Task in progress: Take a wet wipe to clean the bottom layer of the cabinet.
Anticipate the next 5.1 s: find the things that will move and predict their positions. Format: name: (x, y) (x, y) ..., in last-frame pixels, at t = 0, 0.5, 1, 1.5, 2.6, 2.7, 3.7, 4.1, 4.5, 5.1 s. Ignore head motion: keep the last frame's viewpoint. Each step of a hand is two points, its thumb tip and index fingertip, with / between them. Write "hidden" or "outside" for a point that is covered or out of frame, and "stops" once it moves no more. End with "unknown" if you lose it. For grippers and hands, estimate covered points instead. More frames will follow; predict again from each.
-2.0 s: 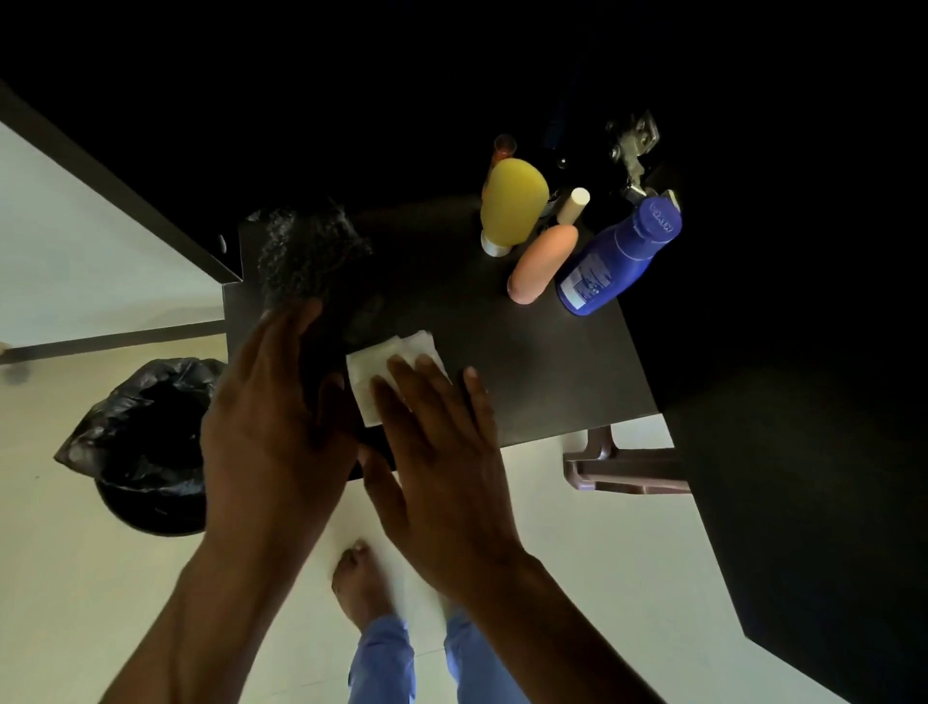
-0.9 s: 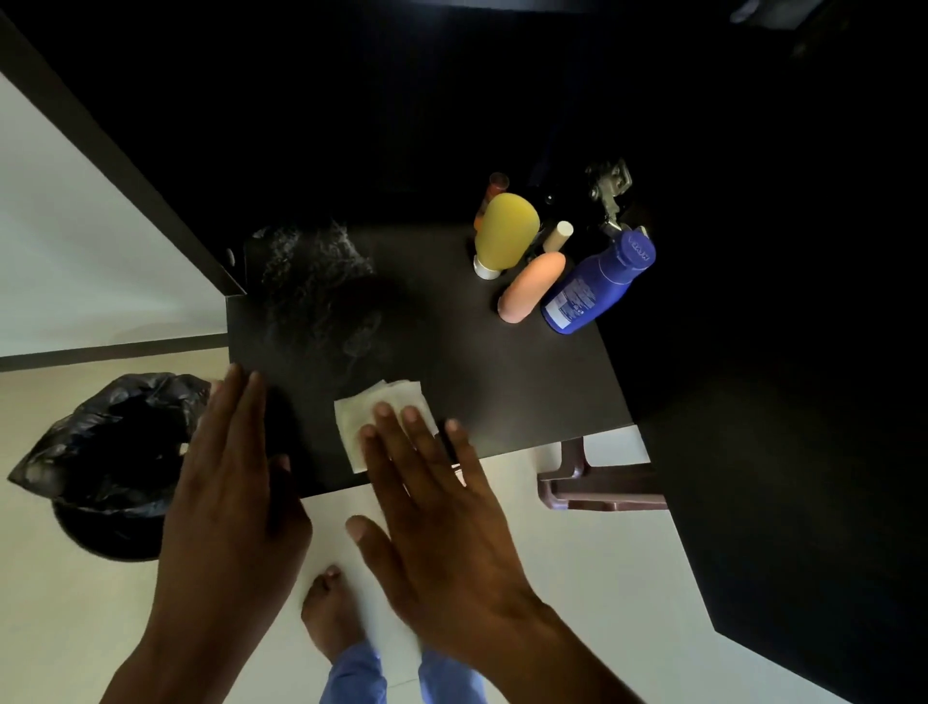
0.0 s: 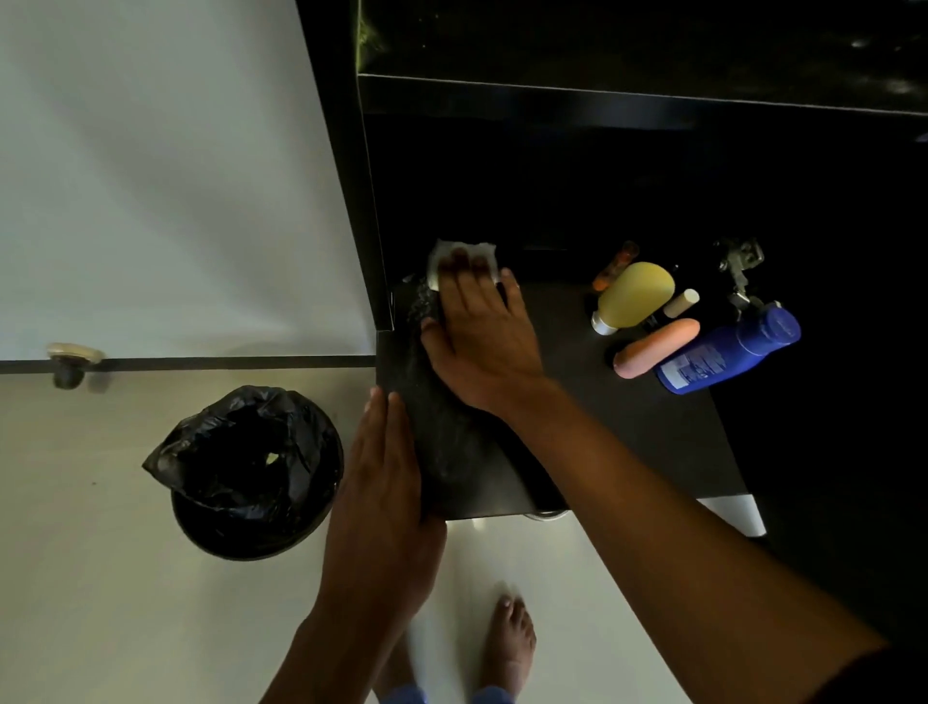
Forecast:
white wet wipe: (463, 266) (500, 317) (448, 337) (452, 319) (478, 367) (513, 367) (411, 447) (415, 328) (434, 462) (403, 399)
left hand: (430, 468)/(392, 389) (411, 502)/(393, 397) (418, 491)/(401, 401) (422, 480)/(397, 393) (406, 452)/(395, 382) (406, 461)/(391, 385) (333, 424)/(370, 394) (317, 437)/(366, 406) (291, 459)/(345, 414) (267, 474)/(357, 419)
right hand: (432, 321)/(450, 263) (482, 380)/(494, 322) (432, 408)/(442, 345) (445, 387)/(447, 323) (455, 438)/(471, 372) (489, 435)/(505, 373) (388, 542)/(401, 455) (386, 399)/(406, 338) (418, 558)/(426, 471) (374, 484)/(390, 410)

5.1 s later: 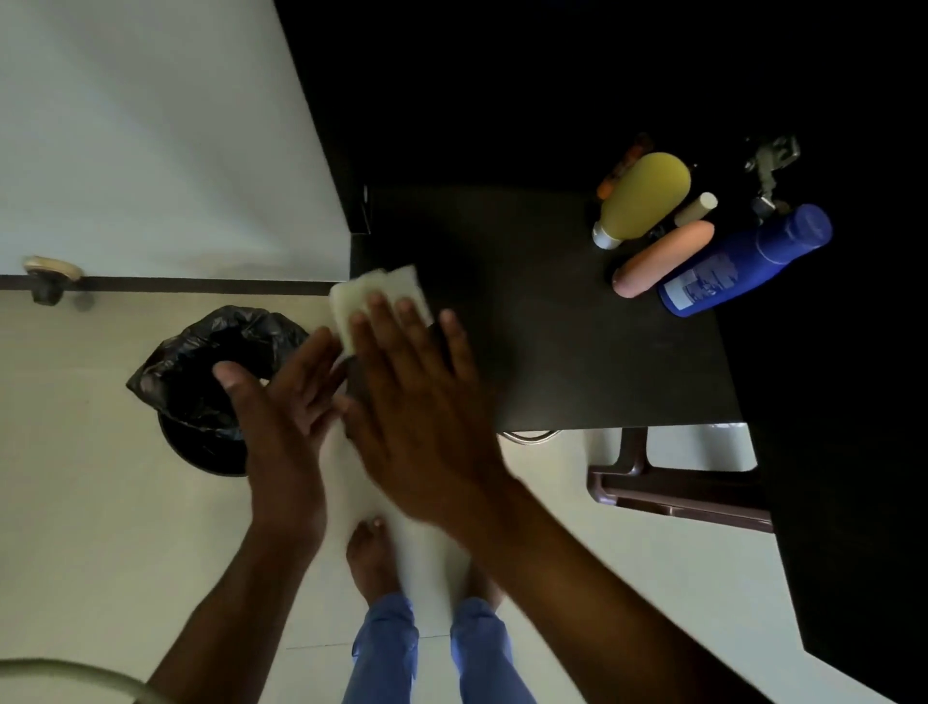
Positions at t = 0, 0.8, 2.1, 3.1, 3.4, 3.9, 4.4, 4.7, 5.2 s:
white wet wipe: (380, 306) (675, 352) (418, 398) (407, 391) (430, 214) (395, 249) (447, 395) (617, 359) (405, 369)
left hand: (225, 372)/(332, 328) (510, 420)/(487, 351) (263, 364)/(339, 338) (245, 392)/(340, 356) (259, 392)/(345, 353) (236, 394)/(339, 360) (252, 393)/(335, 356) (312, 401)/(340, 345) (232, 390)/(302, 355)
right hand: (346, 393)/(366, 319) (639, 398)/(682, 354) (402, 487)/(410, 404) (385, 491)/(386, 404) (398, 288)/(416, 224) (359, 340)/(368, 268) (416, 497)/(422, 411) (569, 432)/(594, 369) (382, 427)/(365, 382)

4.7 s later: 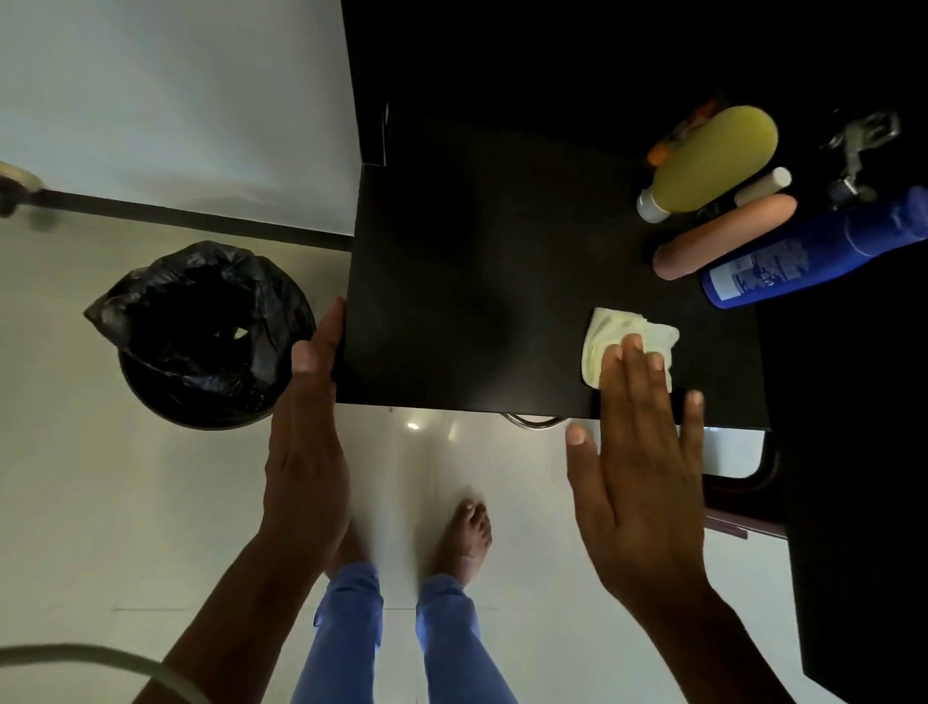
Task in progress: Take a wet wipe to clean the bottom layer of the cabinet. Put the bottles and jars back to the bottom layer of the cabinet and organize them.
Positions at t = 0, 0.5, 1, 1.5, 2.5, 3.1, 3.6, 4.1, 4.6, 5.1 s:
white wet wipe: (629, 348) (400, 333) (263, 415) (238, 319) stops
yellow squeeze bottle: (710, 161) (710, 161) (710, 161) (710, 161) (710, 161) (710, 161) (710, 161) (712, 166) (693, 185) hidden
pink squeeze bottle: (724, 235) (724, 235) (724, 235) (724, 235) (724, 235) (724, 235) (724, 235) (715, 236) (710, 235) outside
blue Nivea lotion bottle: (808, 253) (808, 253) (808, 253) (808, 253) (808, 253) (799, 257) (830, 249) stops
left hand: (298, 356)/(336, 294) (199, 331)/(289, 302) outside/(76, 373) outside (570, 338)/(579, 287) (740, 272)/(693, 219) (652, 268)/(658, 210) (701, 178)/(765, 100) (706, 179)/(708, 138) unknown
right hand: (585, 422)/(619, 355) (376, 394)/(360, 341) (180, 384)/(167, 376) (201, 316)/(220, 298) (623, 370)/(616, 335) (728, 294)/(801, 265) (716, 326)/(780, 325) (679, 244)/(799, 171) (689, 248)/(763, 208) unknown

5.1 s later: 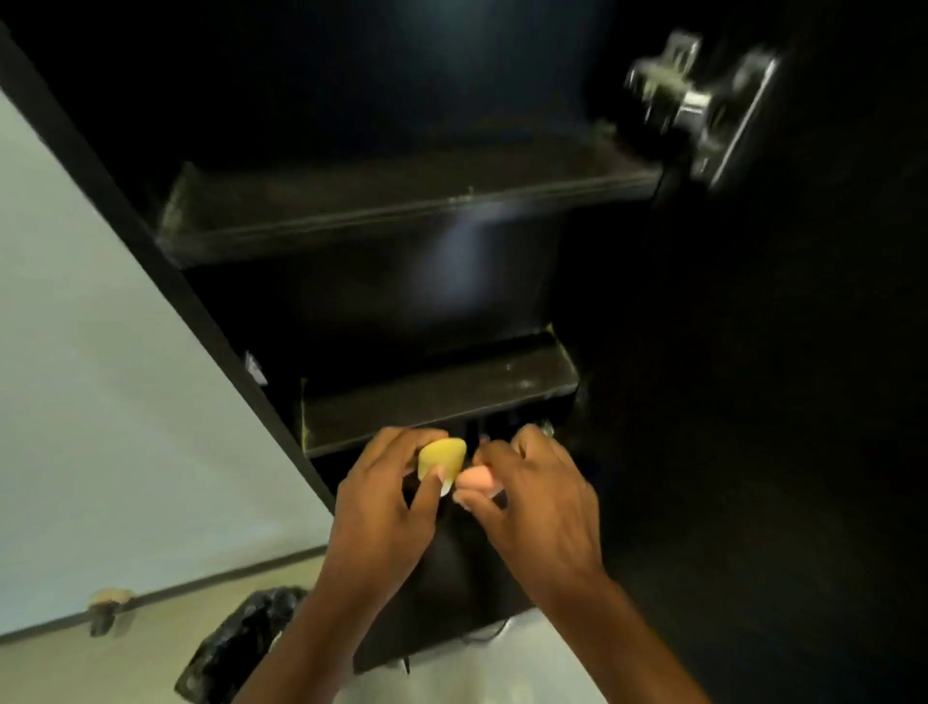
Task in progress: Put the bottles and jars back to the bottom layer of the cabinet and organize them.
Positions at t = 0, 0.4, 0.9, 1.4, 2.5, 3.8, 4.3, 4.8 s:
yellow squeeze bottle: (441, 463) (400, 249) (360, 82) (354, 88) hidden hidden hidden (352, 88)
pink squeeze bottle: (477, 482) (499, 247) (528, 67) (522, 92) hidden hidden hidden (532, 83)
blue Nivea lotion bottle: (547, 487) (547, 487) (547, 487) (547, 487) (547, 487) (477, 484) (479, 481) (483, 374)
small orange tube: (483, 442) (483, 442) (483, 442) (483, 442) (483, 442) (436, 457) stops
left hand: (443, 465)/(445, 437) (390, 232)/(397, 156) (341, 16)/outside (353, 52)/outside (489, 497)/(487, 479) (445, 454)/(432, 469) (449, 460)/(433, 465) (434, 445)/(426, 408)
right hand: (455, 494)/(477, 464) (448, 229)/(506, 176) outside (497, 71)/outside (536, 531)/(548, 518) (454, 497)/(477, 476) (453, 494)/(474, 473) (443, 402)/(484, 388)

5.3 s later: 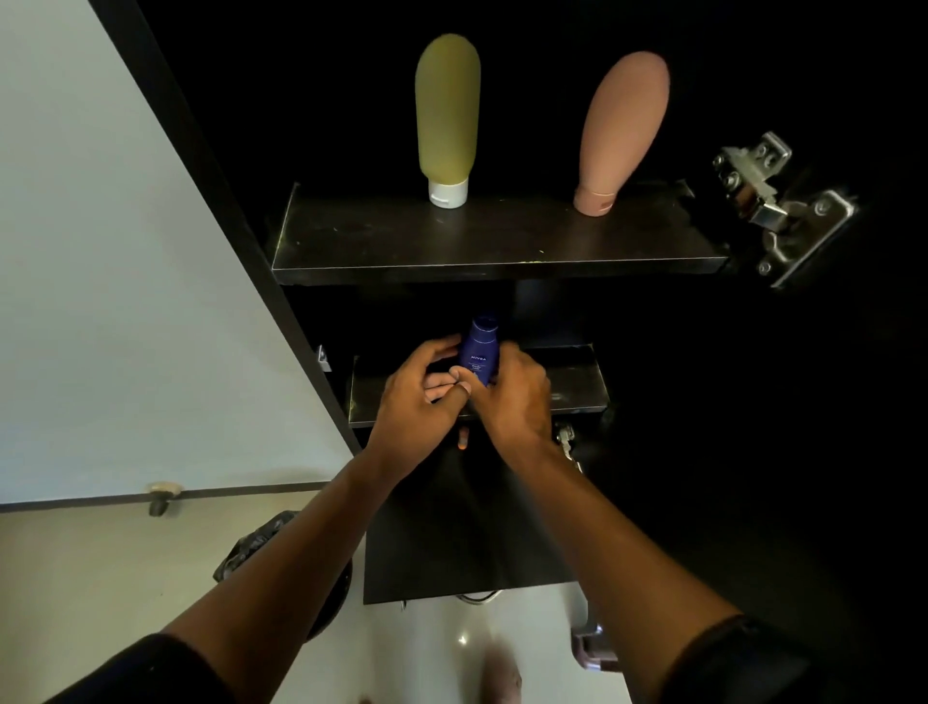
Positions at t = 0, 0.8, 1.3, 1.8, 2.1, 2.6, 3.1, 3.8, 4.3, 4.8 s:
dark nail polish with white cap: (538, 460) (538, 460) (538, 460) (548, 462) (556, 463) (572, 465) (612, 308) hidden outside outside
pale blue nail polish with black cap: (529, 446) (529, 446) (529, 446) (532, 450) (530, 450) (535, 447) (500, 332) hidden outside outside
left hand: (467, 383)/(457, 338) (435, 412)/(419, 376) (513, 468)/(517, 446) (537, 455)/(538, 438) (535, 455)/(537, 446) (535, 467)/(548, 443) (515, 377)/(553, 310) unknown
right hand: (455, 369)/(489, 360) (479, 407)/(509, 364) (530, 482)/(539, 456) (526, 466)/(539, 451) (528, 465)/(541, 452) (568, 474)/(567, 461) (572, 353)/(582, 308) unknown

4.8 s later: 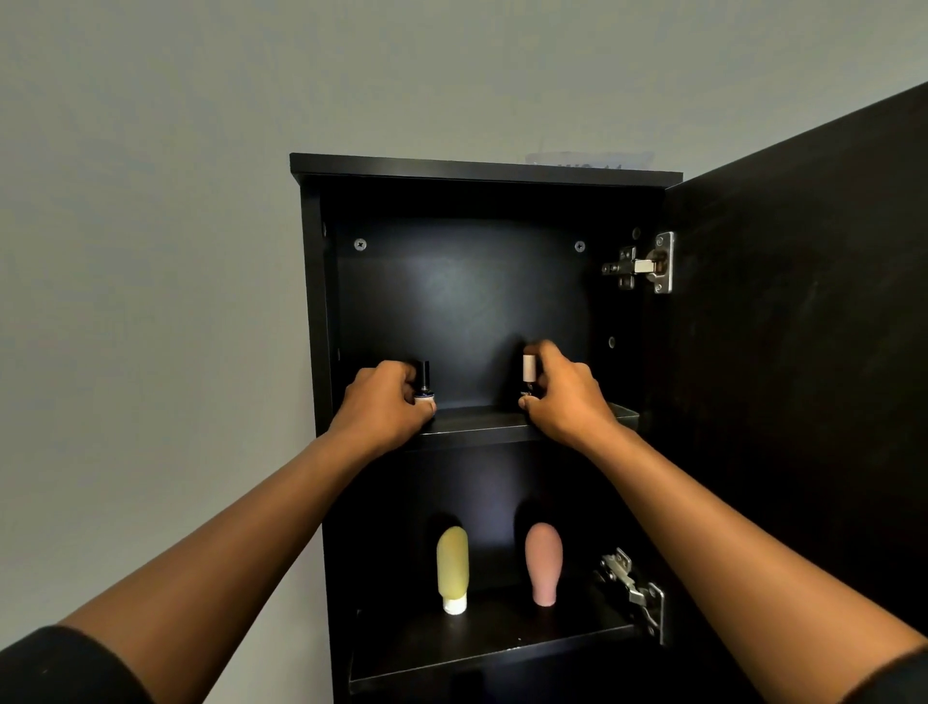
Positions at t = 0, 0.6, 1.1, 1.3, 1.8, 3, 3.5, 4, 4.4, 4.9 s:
black mirrored cabinet door: (812, 421) (812, 421) (812, 421) (812, 421) outside outside (596, 638) (538, 582) (523, 547) (517, 531)
left hand: (434, 401)/(413, 376) (454, 423)/(442, 363) outside/(671, 625) outside outside outside outside outside outside outside
right hand: (521, 400)/(529, 361) (558, 398)/(589, 350) outside/(874, 632) outside outside outside outside outside outside outside

